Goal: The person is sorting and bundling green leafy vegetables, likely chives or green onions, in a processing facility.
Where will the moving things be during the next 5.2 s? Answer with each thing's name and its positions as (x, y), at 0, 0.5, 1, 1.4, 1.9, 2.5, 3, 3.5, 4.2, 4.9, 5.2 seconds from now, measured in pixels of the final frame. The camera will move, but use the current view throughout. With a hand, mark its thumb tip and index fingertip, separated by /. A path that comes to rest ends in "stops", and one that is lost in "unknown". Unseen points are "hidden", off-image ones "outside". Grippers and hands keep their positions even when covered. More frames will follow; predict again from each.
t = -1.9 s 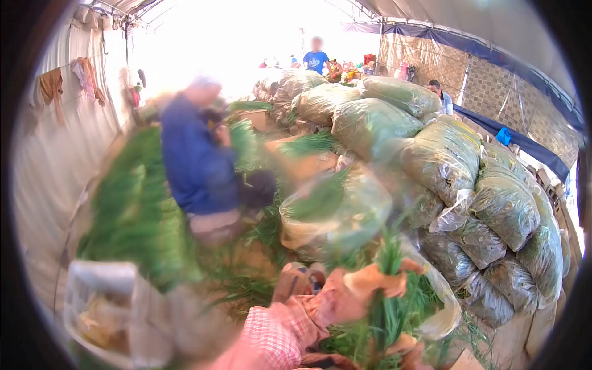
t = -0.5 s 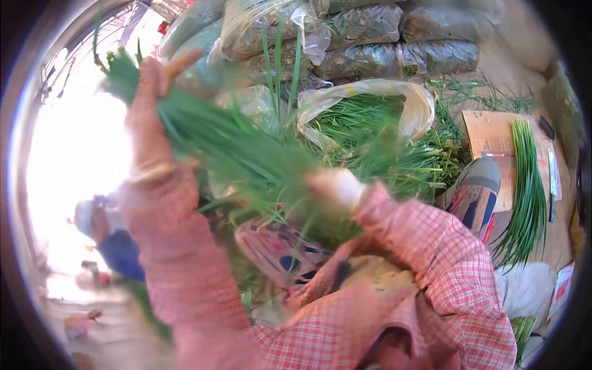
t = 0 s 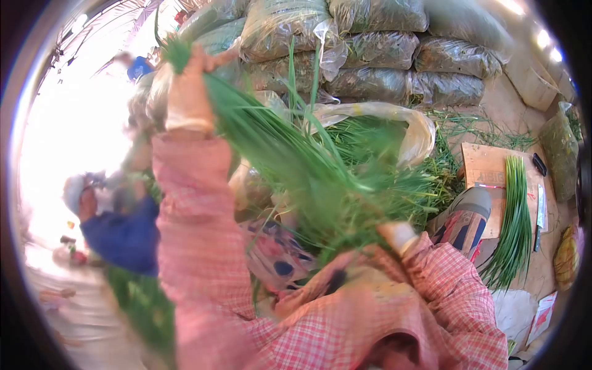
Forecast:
bunch of green chives: (273, 148) (262, 102) (247, 103) (266, 131) (266, 121) (227, 141) (238, 142) (224, 143) (248, 254) (255, 249) (278, 254)
left hand: (204, 45)/(220, 61) outside/(211, 18) (192, 0)/(198, 22) (202, 34)/(211, 52) (187, 29)/(187, 55) (138, 36)/(142, 68) (142, 60)/(149, 81) (136, 75)/(155, 83) (182, 288)/(192, 288) (193, 286)/(199, 283) (215, 289)/(219, 290)
right hand: (384, 231)/(373, 219) (303, 183)/(302, 175) (283, 164)/(282, 128) (326, 202)/(337, 200) (374, 256)/(377, 251) (314, 187)/(302, 156) (390, 231)/(394, 229) (289, 186)/(292, 146) (283, 272)/(282, 265) (284, 243)/(283, 237) (354, 191)/(354, 196)

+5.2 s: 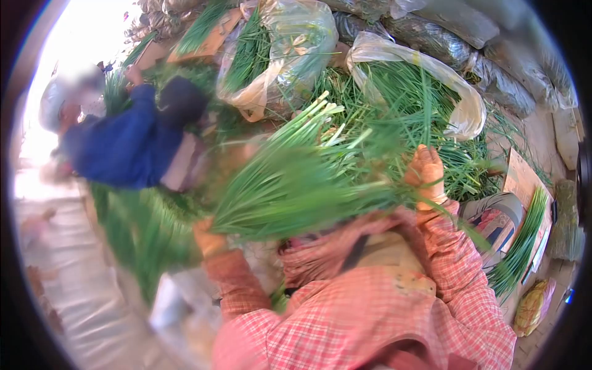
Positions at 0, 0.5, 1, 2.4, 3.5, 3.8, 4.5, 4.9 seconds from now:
bunch of green chives: (291, 185) (290, 187) (295, 191) (285, 184) (313, 193) (312, 193) (312, 196) (309, 197)
left hand: (205, 217)/(210, 218) (227, 221)/(227, 220) (224, 218)/(224, 213) (200, 215)/(212, 212) (200, 205)/(209, 217) stops
right hand: (423, 144)/(420, 150) (372, 172)/(381, 130) (445, 170)/(436, 174) (327, 166)/(349, 132) (474, 173)/(471, 193) (429, 160)/(442, 142) (455, 167)/(460, 167) (413, 175)/(414, 177)

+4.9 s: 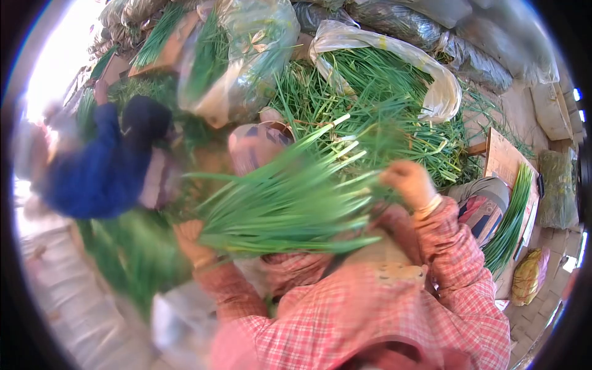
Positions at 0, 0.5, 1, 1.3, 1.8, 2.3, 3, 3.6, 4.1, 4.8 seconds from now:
bunch of green chives: (282, 203) (286, 201) (286, 208) (284, 208) (246, 213) (212, 187) (210, 171) (222, 169) (243, 177) (260, 173)
left hand: (175, 224)/(185, 237) (177, 213)/(186, 226) (181, 217)/(189, 231) (179, 218)/(188, 232) (124, 210)/(142, 229) (92, 120)/(110, 158) (73, 145)/(83, 164) (89, 158)/(100, 172) (135, 216)/(148, 229) (191, 225)/(198, 224)
right hand: (388, 174)/(389, 175) (332, 145)/(325, 136) (421, 156)/(416, 154) (390, 130)/(387, 108) (396, 139)/(397, 119) (270, 188)/(273, 173) (433, 169)/(441, 149) (368, 235)/(363, 228) (395, 173)/(386, 153) (403, 200)/(401, 202)

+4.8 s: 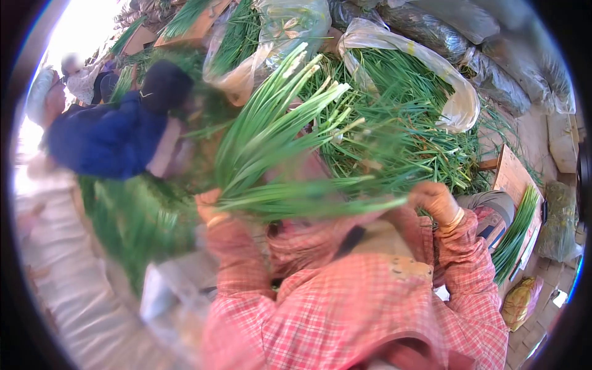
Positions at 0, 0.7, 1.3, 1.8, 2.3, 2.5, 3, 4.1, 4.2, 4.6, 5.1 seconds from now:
left hand: (199, 194)/(206, 195) (185, 196)/(194, 209) (186, 195)/(193, 206) (180, 191)/(189, 207) (183, 194)/(192, 206) (188, 194)/(193, 206) (185, 194)/(191, 206) (192, 188)/(198, 201) stops
right hand: (415, 194)/(413, 197) (335, 214)/(337, 205) (355, 203)/(357, 192) (414, 287)/(398, 283) (378, 239)/(379, 232) (447, 202)/(448, 201) (369, 186)/(368, 182) (333, 141)/(329, 129) (343, 159)/(336, 156) (452, 186)/(451, 190) (366, 143)/(365, 134)

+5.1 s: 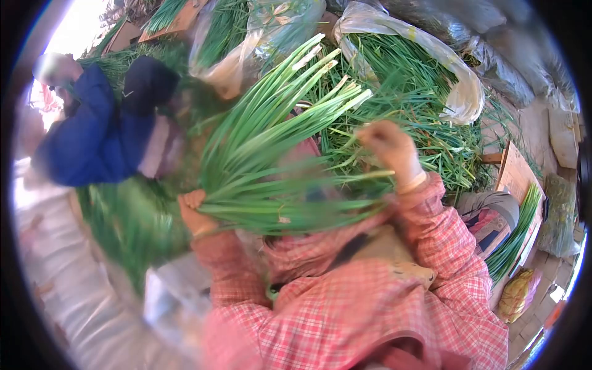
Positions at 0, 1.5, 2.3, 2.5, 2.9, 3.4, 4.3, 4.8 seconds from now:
bunch of green chives: (276, 153) (270, 159) (262, 155) (264, 156) (271, 153) (271, 155) (276, 154) (275, 160)
left hand: (182, 193)/(188, 206) (159, 199)/(172, 214) (151, 188)/(163, 205) (151, 189)/(163, 201) (154, 186)/(165, 200) (154, 186)/(166, 202) (152, 180)/(160, 195) (148, 181)/(158, 195)
right hand: (369, 146)/(367, 135) (425, 265)/(425, 267) (323, 80)/(316, 69) (328, 78)/(325, 74) (347, 73)/(349, 63) (315, 68)/(315, 72) (363, 120)/(360, 114) (369, 174)/(367, 165)

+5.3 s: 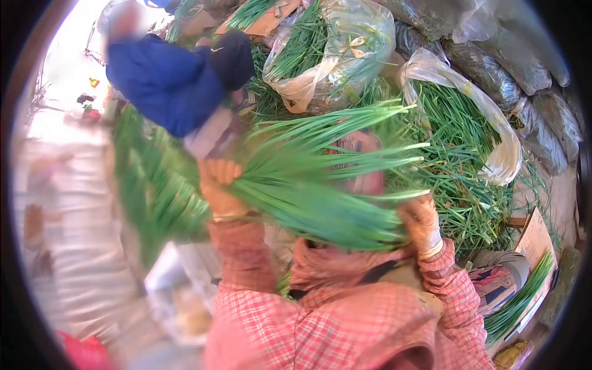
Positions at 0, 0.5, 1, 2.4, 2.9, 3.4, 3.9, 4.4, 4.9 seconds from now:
bunch of green chives: (319, 176) (321, 167) hidden (515, 267) (518, 269) (530, 267) (478, 228) (471, 215) (468, 211)
left hand: (202, 158)/(213, 179) (184, 74)/(197, 116) unknown
right hand: (403, 212)/(405, 209) (488, 232)/(500, 218) (512, 193)/(424, 176) (496, 313)/(486, 295) (499, 319)/(490, 302) (507, 315)/(500, 296) (442, 278)/(476, 243) (540, 191)/(537, 158) (443, 123)/(433, 129)

